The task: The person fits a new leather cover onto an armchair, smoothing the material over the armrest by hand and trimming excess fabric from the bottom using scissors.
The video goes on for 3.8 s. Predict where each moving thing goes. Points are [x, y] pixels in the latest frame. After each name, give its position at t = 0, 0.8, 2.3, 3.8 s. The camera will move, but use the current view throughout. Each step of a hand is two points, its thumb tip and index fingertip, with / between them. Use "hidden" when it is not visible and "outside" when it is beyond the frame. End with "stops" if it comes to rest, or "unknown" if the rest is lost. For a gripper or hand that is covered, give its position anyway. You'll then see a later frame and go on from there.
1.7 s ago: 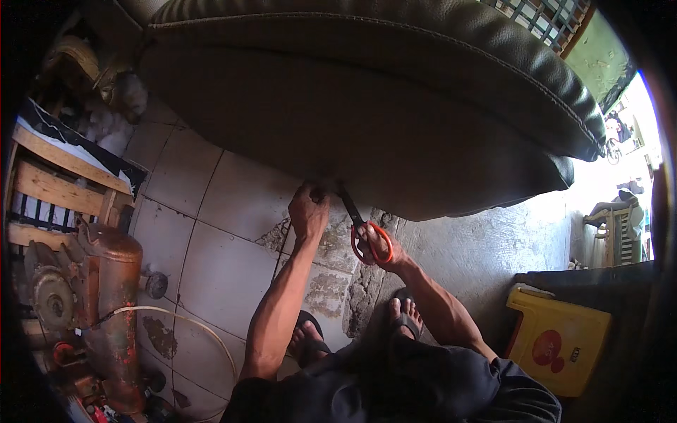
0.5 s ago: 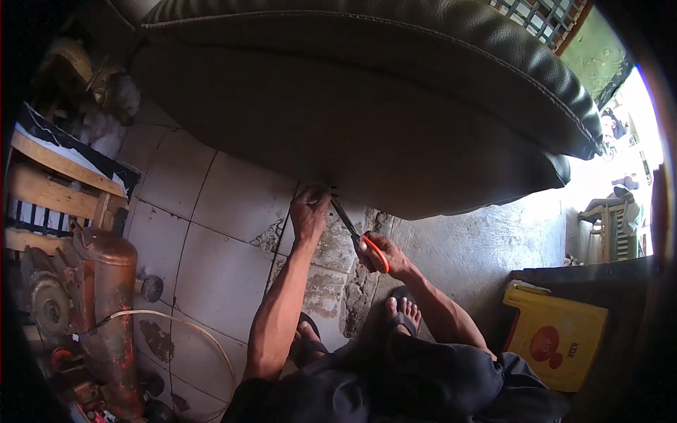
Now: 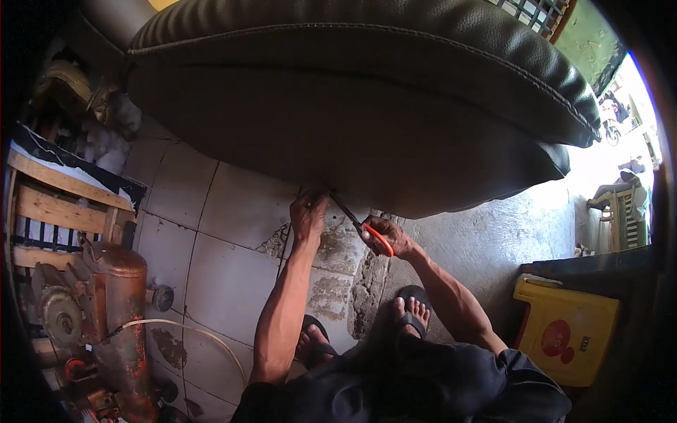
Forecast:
orange-handled scissors: [362, 226] [375, 240] [566, 296] hidden
left hand: [326, 197]/[325, 194] [330, 207]/[331, 211] [274, 222]/[278, 211] [599, 288]/[593, 263]
right hand: [363, 234]/[363, 235] [374, 251]/[377, 247] [560, 316]/[569, 311] [404, 307]/[375, 262]

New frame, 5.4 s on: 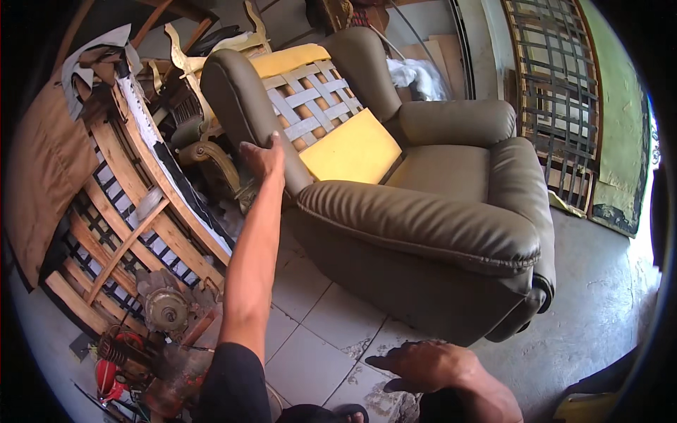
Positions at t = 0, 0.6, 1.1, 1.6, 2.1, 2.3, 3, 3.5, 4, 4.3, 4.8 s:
left hand: [275, 139]/[240, 141] [275, 134]/[252, 141] [259, 139]/[250, 139] [255, 136]/[256, 141] [251, 140]/[248, 146] [263, 137]/[259, 146] [336, 314]/[332, 314] [408, 318]/[400, 321] [377, 325]/[375, 325] [377, 325]/[377, 326] [377, 331]/[375, 330]
right hand: [384, 389]/[370, 360] [414, 370]/[394, 346] [409, 367]/[389, 344] [404, 366]/[386, 340] [402, 366]/[386, 339] [406, 363]/[392, 334] [406, 370]/[395, 339] [391, 380]/[381, 351] [392, 375]/[382, 348] [391, 382]/[378, 352] [391, 388]/[377, 358]

